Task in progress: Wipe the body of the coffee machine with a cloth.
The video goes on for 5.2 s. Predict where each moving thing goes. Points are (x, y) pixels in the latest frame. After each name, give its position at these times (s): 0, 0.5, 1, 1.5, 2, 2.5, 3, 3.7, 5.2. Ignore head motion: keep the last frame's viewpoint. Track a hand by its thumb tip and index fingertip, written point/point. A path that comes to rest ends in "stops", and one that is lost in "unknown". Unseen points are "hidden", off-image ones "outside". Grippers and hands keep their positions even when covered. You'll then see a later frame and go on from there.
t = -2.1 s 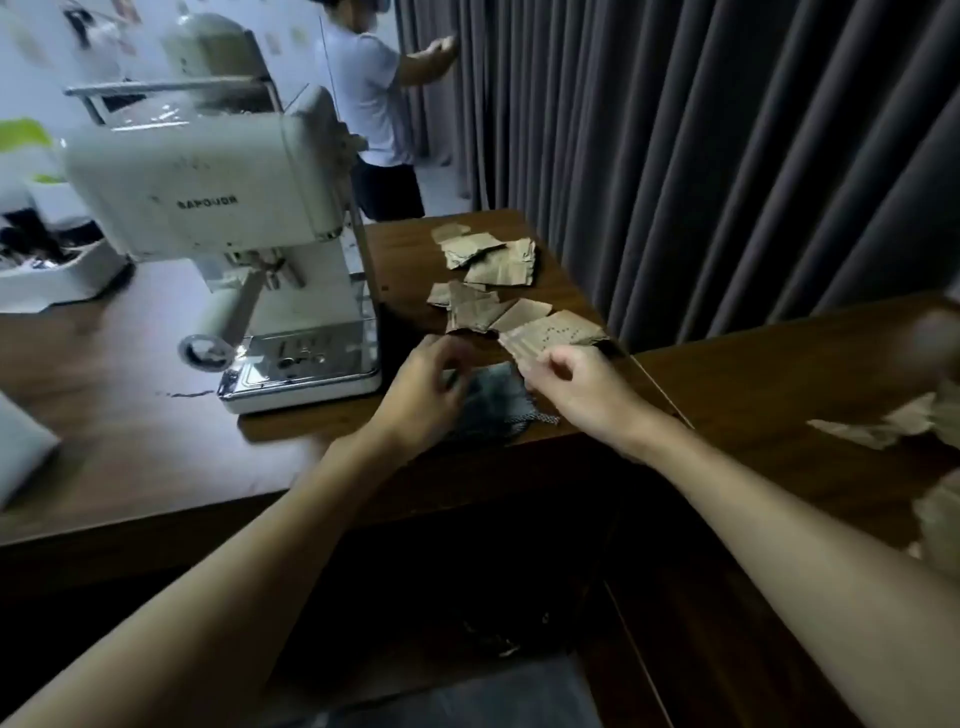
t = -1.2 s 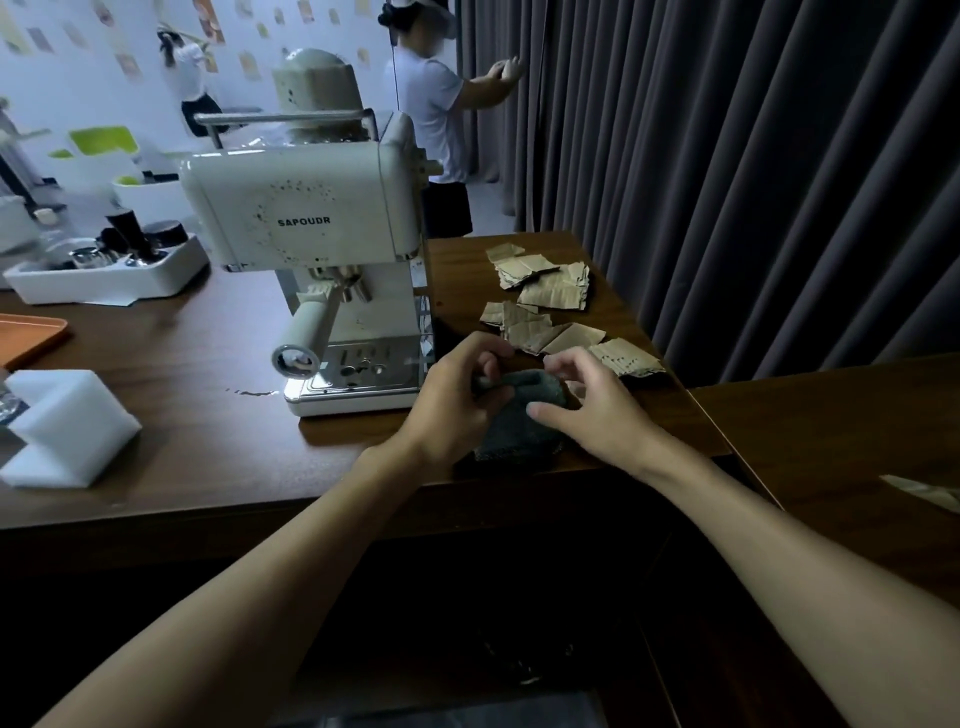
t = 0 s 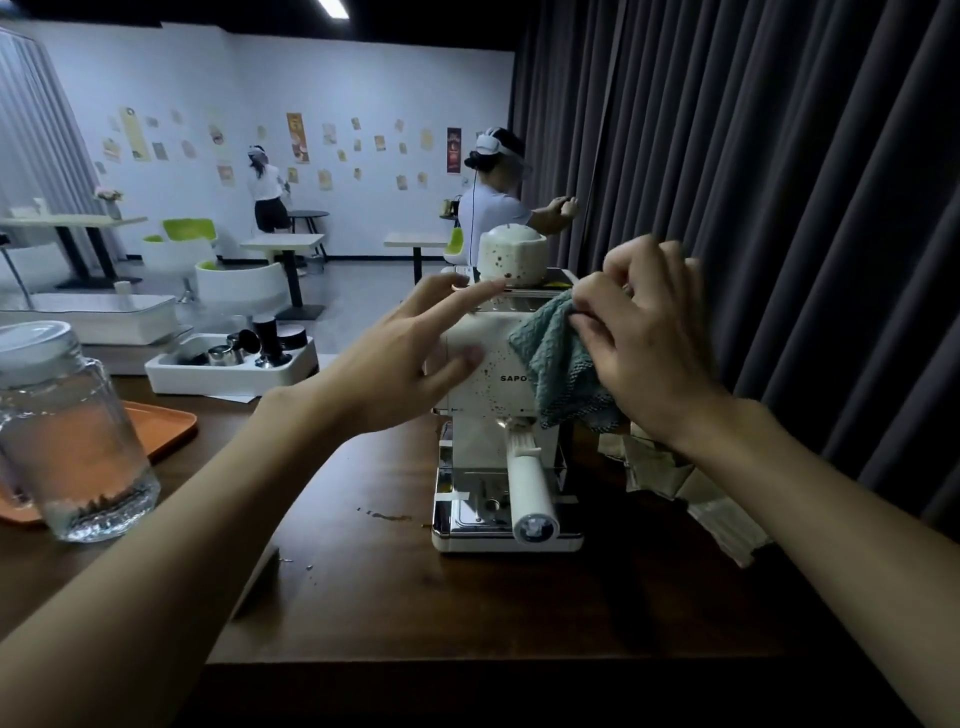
teal-green cleaning cloth: (564, 360) (536, 359) (529, 357) (498, 356) (487, 351) (495, 354) (485, 361) (506, 361) (546, 354)
left hand: (482, 349)/(504, 282) (441, 322)/(467, 270) (448, 333)/(469, 265) (448, 346)/(464, 266) (451, 352)/(446, 317) (450, 349)/(446, 324) (449, 373)/(455, 307) (437, 347)/(449, 314) (471, 368)/(447, 317)
right hand: (582, 313)/(584, 299) (551, 368)/(537, 316) (549, 370)/(529, 322) (495, 379)/(503, 307) (486, 363)/(498, 324) (499, 368)/(512, 334) (473, 393)/(480, 355) (498, 396)/(504, 353) (547, 389)/(552, 347)

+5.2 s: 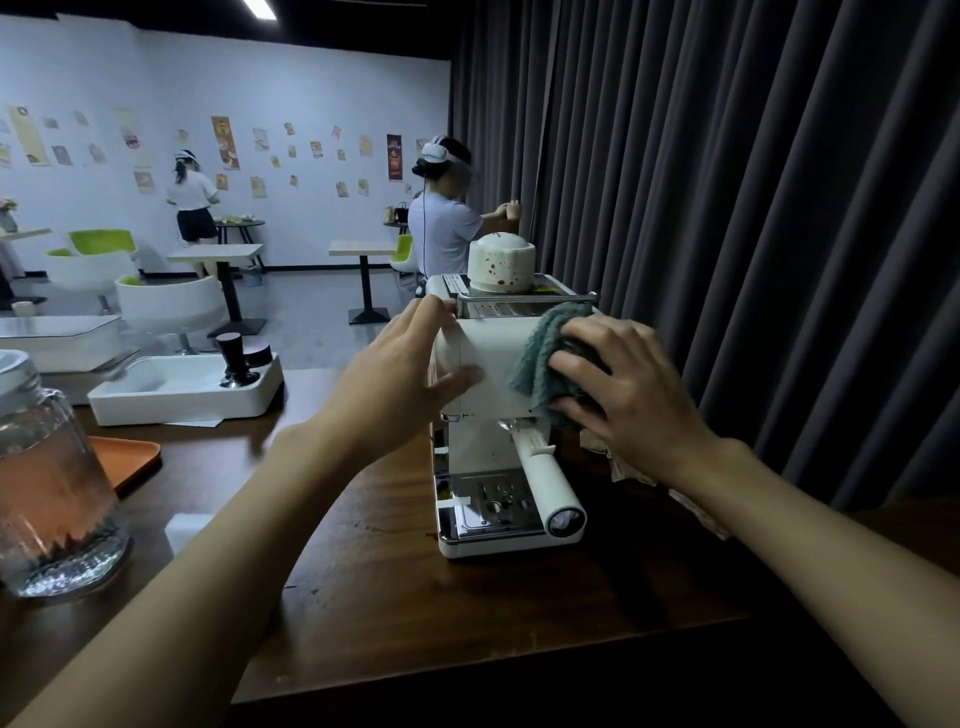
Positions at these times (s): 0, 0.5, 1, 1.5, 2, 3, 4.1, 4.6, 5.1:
teal-green cleaning cloth: (550, 357) (563, 358) (572, 361) (531, 362) (557, 357) (610, 313) (576, 301) (593, 306) (590, 314)
white espresso coffee machine: (510, 414) (530, 405) (537, 403) (523, 404) (522, 404) (516, 392) (517, 387) (520, 397) (527, 389)
left hand: (484, 375)/(456, 327) (509, 364)/(469, 316) (510, 375)/(453, 276) (467, 399)/(456, 290) (470, 405)/(463, 286) (512, 351)/(464, 274) (535, 357)/(467, 267) (509, 375)/(520, 281) (466, 366)/(505, 300)
right hand: (553, 390)/(556, 350) (573, 380)/(572, 350) (579, 378)/(575, 354) (544, 380)/(540, 354) (572, 375)/(563, 354) (609, 301)/(617, 284) (570, 278)/(573, 278) (591, 284)/(602, 283) (592, 296)/(604, 291)

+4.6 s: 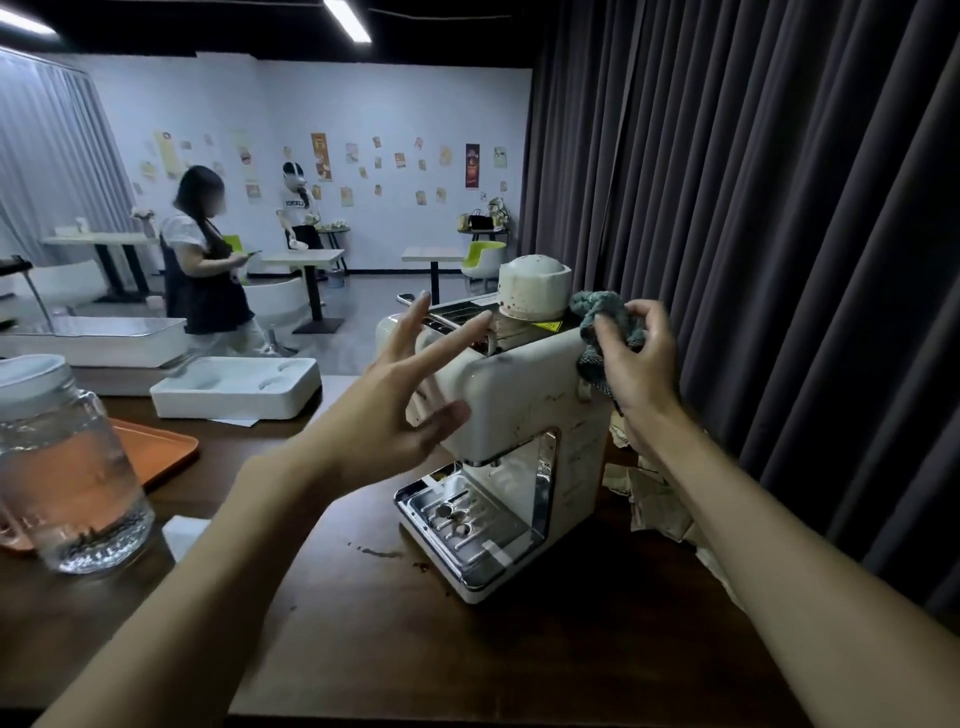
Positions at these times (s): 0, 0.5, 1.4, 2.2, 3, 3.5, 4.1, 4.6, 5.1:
teal-green cleaning cloth: (603, 336) (597, 346) (466, 422) (500, 405) (505, 350) (511, 380) (552, 417) (551, 361) (614, 424)
white espresso coffee machine: (502, 435) (515, 425) (500, 427) (508, 428) (510, 427) (510, 427) (521, 424) (520, 425) (532, 425)
left hand: (481, 413)/(494, 312) (447, 397)/(488, 329) (426, 408)/(468, 346) (457, 398)/(471, 343) (461, 417)/(444, 353) (462, 421)/(468, 350) (494, 408)/(520, 336) (497, 407)/(517, 334) (532, 406)/(548, 331)
right hand: (601, 312)/(614, 311) (599, 325)/(615, 320) (485, 424)/(481, 408) (516, 411)/(508, 392) (516, 374)/(522, 316) (505, 414)/(516, 377) (546, 444)/(559, 410) (542, 405)/(553, 359) (594, 434)/(618, 396)

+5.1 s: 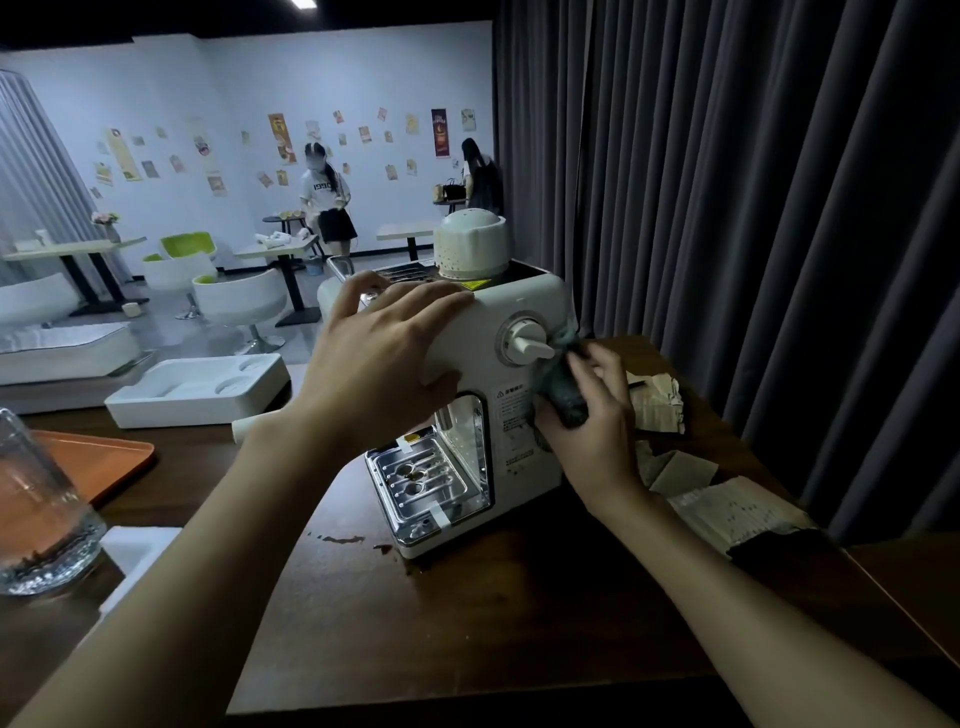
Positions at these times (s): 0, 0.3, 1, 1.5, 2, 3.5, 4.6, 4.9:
teal-green cleaning cloth: (559, 383) (567, 342) (542, 405) (527, 410) (538, 414) (533, 448) (535, 437) (514, 430)
white espresso coffee machine: (462, 393) (464, 394) (461, 396) (453, 397) (450, 398) (441, 397) stops
left hand: (460, 374)/(469, 291) (456, 378)/(469, 292) (438, 392)/(432, 307) (431, 396)/(410, 317) (419, 405)/(394, 316) (411, 410)/(381, 316) stops
right hand: (538, 396)/(561, 353) (542, 367)/(572, 302) (534, 415)/(547, 384) (516, 412)/(537, 382) (525, 414)/(553, 390) (520, 465)/(536, 434) (517, 452)/(542, 409) (473, 447)/(531, 408)

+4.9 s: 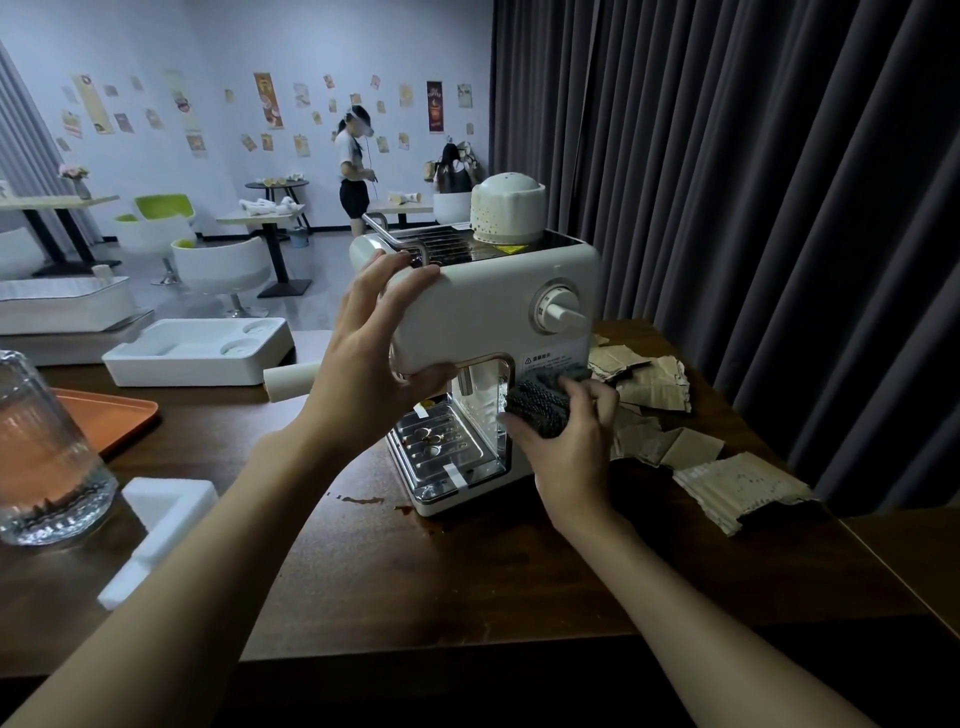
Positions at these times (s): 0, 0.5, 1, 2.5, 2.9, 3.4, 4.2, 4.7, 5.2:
teal-green cleaning cloth: (543, 398) (561, 359) (547, 364) (525, 254) (467, 251) (451, 264) (444, 261) (453, 257) (470, 261)
white espresso coffee machine: (483, 360) (486, 358) (483, 357) (461, 378) (455, 365) (453, 363) (438, 367) (444, 369) (463, 365)
left hand: (450, 369)/(429, 274) (452, 369)/(431, 272) (441, 375)/(418, 276) (481, 422)/(483, 298) (445, 358)/(402, 236) (442, 361)/(402, 251) (438, 357)/(401, 250) (433, 351)/(405, 246) (428, 316)/(406, 239)
right hand: (504, 412)/(559, 377) (550, 351)/(578, 332) (529, 357)/(554, 341) (524, 261)/(499, 231) (491, 255)/(447, 241) (495, 264)/(429, 266) (421, 281)/(425, 171) (440, 249)/(436, 224) (484, 250)/(468, 260)

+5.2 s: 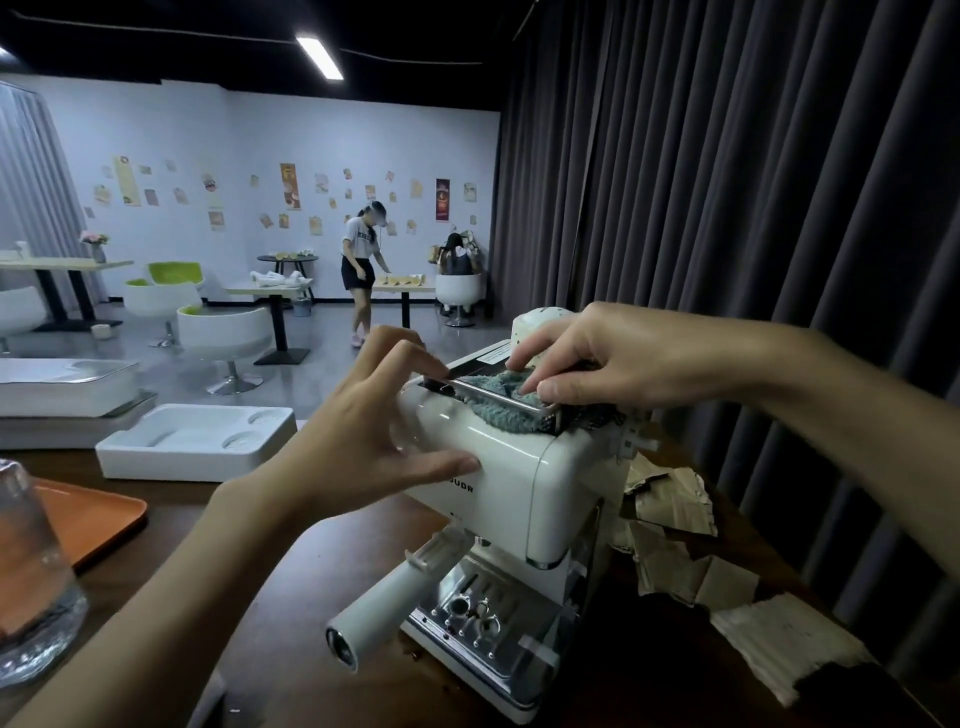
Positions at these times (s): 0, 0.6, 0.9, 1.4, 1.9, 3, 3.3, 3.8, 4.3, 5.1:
teal-green cleaning cloth: (518, 402) (491, 372) (512, 377) (555, 388) (579, 397) (596, 426) (590, 420) (485, 377) (518, 386) (581, 376)
white espresso coffee machine: (510, 518) (467, 484) (455, 484) (444, 480) (439, 483) (462, 496) (461, 492) (450, 488) (457, 489) (543, 509)
left hand: (476, 464)/(453, 376) (439, 456)/(431, 366) (435, 444)/(428, 368) (427, 448)/(427, 368) (428, 452)/(426, 368) (446, 455)/(425, 374) (448, 457)/(425, 374) (445, 458)/(424, 374) (449, 455)/(422, 372) (564, 467)/(497, 408)
right hand: (534, 394)/(514, 399) (467, 382)/(447, 358) (481, 385)/(471, 371) (541, 397)/(518, 389) (567, 404)/(536, 397) (568, 415)/(542, 404) (580, 414)/(534, 406) (456, 381)/(446, 373) (503, 384)/(489, 363) (628, 490)/(691, 374)

